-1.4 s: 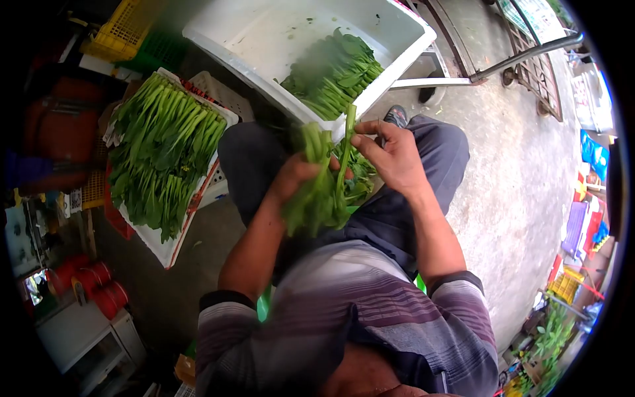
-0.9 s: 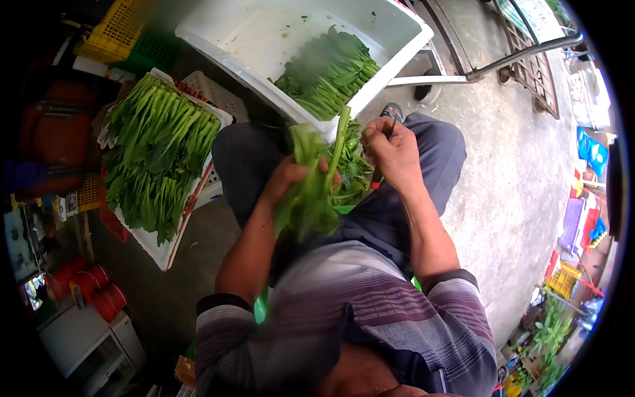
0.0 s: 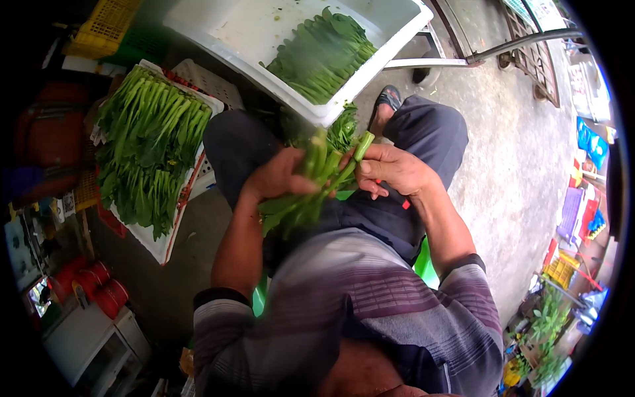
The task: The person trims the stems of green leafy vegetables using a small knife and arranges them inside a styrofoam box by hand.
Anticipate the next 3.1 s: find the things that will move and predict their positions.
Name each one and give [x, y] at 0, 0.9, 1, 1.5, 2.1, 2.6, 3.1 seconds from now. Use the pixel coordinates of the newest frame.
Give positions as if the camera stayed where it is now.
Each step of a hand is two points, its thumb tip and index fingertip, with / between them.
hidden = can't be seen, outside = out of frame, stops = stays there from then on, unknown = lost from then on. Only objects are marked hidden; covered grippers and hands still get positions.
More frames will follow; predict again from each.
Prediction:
bunch of green leafy vegetables: [311, 189] [310, 179] [308, 177] [292, 163] [305, 178] [313, 189] [311, 194]
small knife with black and red handle: [388, 183] [367, 178] [370, 171] [352, 148] [378, 169] [357, 178] [353, 184]
left hand: [314, 192]/[332, 172] [316, 170]/[328, 157] [308, 161]/[323, 156] [280, 141]/[301, 139] [315, 178]/[325, 157] [322, 200]/[330, 190] [319, 206]/[327, 191]
right hand: [359, 165]/[343, 169] [349, 160]/[342, 152] [352, 142]/[347, 134] [334, 101]/[339, 106] [354, 141]/[340, 148] [354, 175]/[337, 168] [349, 183]/[336, 186]

